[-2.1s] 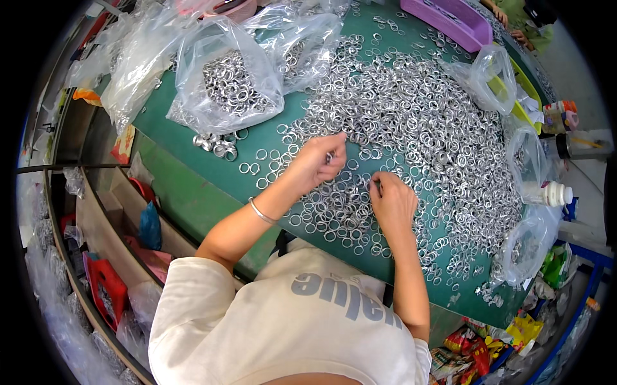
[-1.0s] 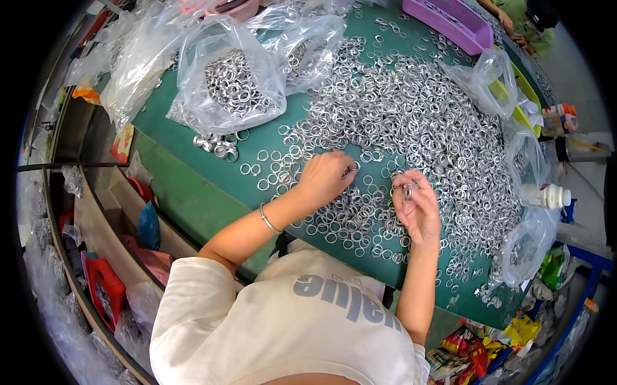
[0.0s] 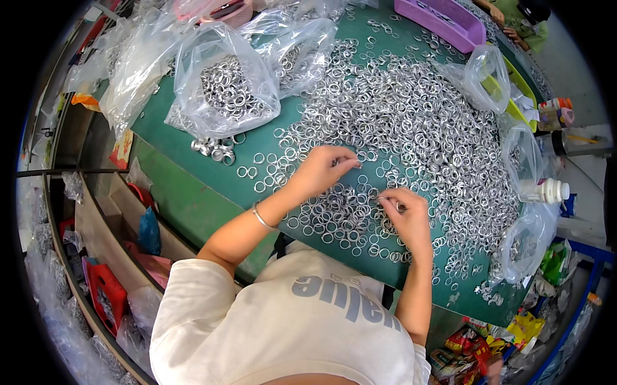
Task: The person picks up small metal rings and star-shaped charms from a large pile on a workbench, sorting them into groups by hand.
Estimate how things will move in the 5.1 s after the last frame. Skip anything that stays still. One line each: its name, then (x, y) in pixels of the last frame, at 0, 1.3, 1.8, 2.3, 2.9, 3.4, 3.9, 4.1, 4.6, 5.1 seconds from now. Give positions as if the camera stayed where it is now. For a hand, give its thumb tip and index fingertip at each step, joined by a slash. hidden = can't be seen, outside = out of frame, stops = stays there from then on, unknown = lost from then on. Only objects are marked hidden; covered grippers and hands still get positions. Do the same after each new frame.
handful of silver metal rings: (335, 162) (338, 186) hidden hidden (336, 183) (341, 181) (313, 177) hidden hidden hidden
handful of silver metal rings: (398, 207) (386, 208) (386, 202) (408, 207) (412, 207) (388, 197) (393, 220) (371, 216) (398, 222) (408, 213)
left hand: (353, 166)/(351, 163) (343, 191)/(348, 186) (341, 173)/(337, 177) (344, 189)/(347, 183) (346, 186)/(348, 186) (350, 185)/(354, 185) (323, 148)/(318, 167) (340, 175)/(342, 184) (347, 208)/(353, 202) (342, 186)/(346, 178)
right hand: (385, 200)/(385, 198) (384, 187)/(377, 189) (368, 197)/(369, 197) (412, 182)/(407, 193) (408, 201)/(407, 194) (384, 198)/(385, 194) (386, 196)/(380, 196) (363, 217)/(365, 209) (395, 204)/(393, 200) (396, 207)/(400, 203)

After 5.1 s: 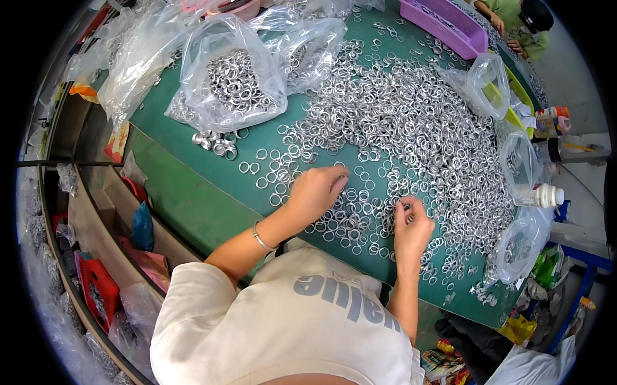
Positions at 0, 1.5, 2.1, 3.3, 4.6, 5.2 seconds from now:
handful of silver metal rings: hidden (337, 180) (323, 168) (321, 179) (297, 169) (310, 177)
handful of silver metal rings: (408, 214) (390, 203) (363, 184) (368, 187) (386, 201) (371, 201)
left hand: (344, 185)/(347, 177) (341, 185)/(343, 173) (336, 168)/(336, 164) (333, 182)/(332, 178) (302, 146)/(308, 155) (326, 185)/(326, 179)
right hand: (396, 207)/(400, 203) (395, 201)/(387, 190) (359, 184)/(360, 183) (350, 190)/(352, 182) (386, 195)/(379, 179) (364, 184)/(361, 185)

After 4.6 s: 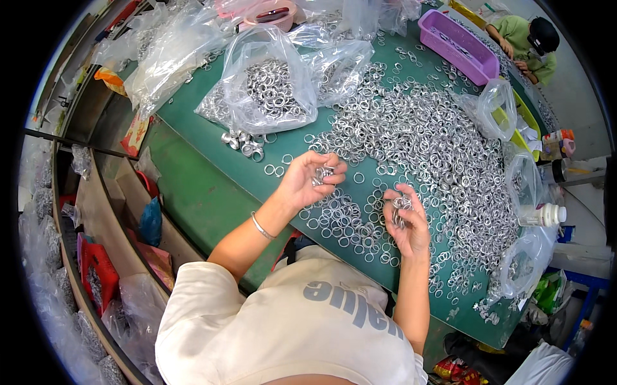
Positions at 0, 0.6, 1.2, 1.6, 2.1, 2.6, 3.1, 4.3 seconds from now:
handful of silver metal rings: (321, 175) (331, 185) (312, 176) (312, 174) (327, 181) (315, 178) (344, 200) (356, 197)
handful of silver metal rings: (400, 211) (386, 211) (379, 203) (359, 194) (374, 201) (352, 195) (382, 197) hidden
left hand: (327, 155)/(332, 163) (345, 194)/(345, 188) (321, 154)/(324, 168) (332, 172)/(336, 175) (331, 185)/(336, 178) (328, 167)/(331, 170) (350, 179)/(363, 182) (358, 174)/(364, 181)
right hand: (400, 206)/(395, 190) (381, 194)/(377, 196) (359, 199)/(356, 195) (346, 190)/(350, 191) (373, 187)/(371, 191) (343, 194)/(348, 191) (387, 183)/(384, 190) (400, 203)/(404, 199)

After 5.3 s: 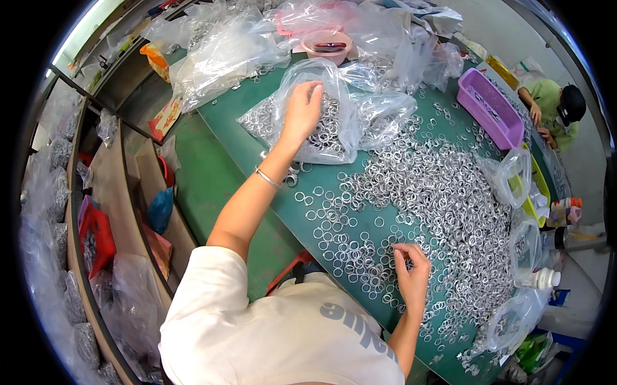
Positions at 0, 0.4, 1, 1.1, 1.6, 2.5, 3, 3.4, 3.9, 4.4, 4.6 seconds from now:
single silver metal ring: hidden hidden hidden hidden hidden (386, 257) (388, 265) (396, 269) (408, 269) hidden hidden
left hand: (321, 89)/(319, 84) (325, 151)/(327, 144) (329, 160)/(331, 150) (330, 160)/(332, 150) (334, 154)/(338, 143) (382, 258)/(387, 257) (383, 264)/(386, 264) (390, 269)/(392, 268) (405, 272)/(406, 270) (376, 146)/(376, 134) (381, 181)/(385, 173)
right hand: (398, 252)/(397, 247) (394, 254)/(393, 249) (387, 255)/(387, 249) (387, 255)/(386, 249) (389, 256)/(388, 251) (388, 262)/(389, 259) (389, 270)/(389, 269) (397, 272)/(397, 269) (410, 272)/(408, 269) stops

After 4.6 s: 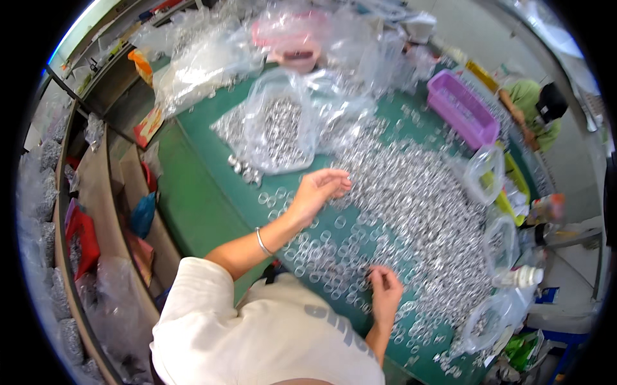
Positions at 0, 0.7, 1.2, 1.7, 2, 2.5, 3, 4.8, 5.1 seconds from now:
left hand: (339, 182)/(344, 174) (332, 283)/(338, 250) (293, 242)/(300, 228) (305, 252)/(325, 241) (310, 268)/(325, 244) (322, 248)/(338, 236) (347, 257)/(369, 247) (379, 250)/(383, 247) (361, 247)/(374, 239)
right hand: (373, 273)/(372, 269) (350, 278)/(360, 264) (347, 225)/(350, 220) (341, 236)/(340, 227) (360, 257)/(364, 247) (376, 284)/(383, 275) (359, 270)/(374, 253) (387, 282)/(389, 288) (378, 278)/(381, 281)

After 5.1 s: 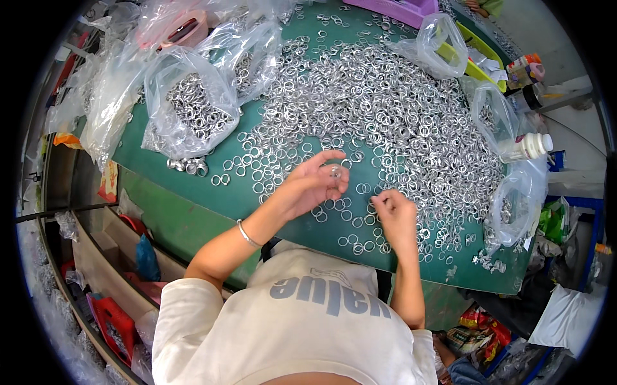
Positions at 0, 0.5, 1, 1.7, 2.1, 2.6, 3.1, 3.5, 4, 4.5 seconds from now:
small bunch of silver rings: (385, 201) (416, 222) (359, 222) (369, 205) (340, 209) (350, 214) (360, 220) (368, 224) (413, 243) (395, 227)
left hand: (334, 178)/(344, 162) (372, 214)/(375, 204) (351, 228)/(330, 240) (307, 212)/(307, 200) (280, 203)/(277, 190) (294, 199)/(289, 184) (254, 181)/(249, 172) (294, 211)/(304, 212) (333, 228)/(337, 213) (373, 215)/(379, 198)
right hand: (374, 200)/(379, 202) (431, 200)/(426, 213) (363, 224)/(352, 207) (348, 203)/(347, 195) (322, 204)/(326, 203) (310, 187)/(307, 171) (304, 175)/(299, 161) (365, 193)/(353, 196) (404, 239)/(411, 236) (391, 226)/(397, 221)

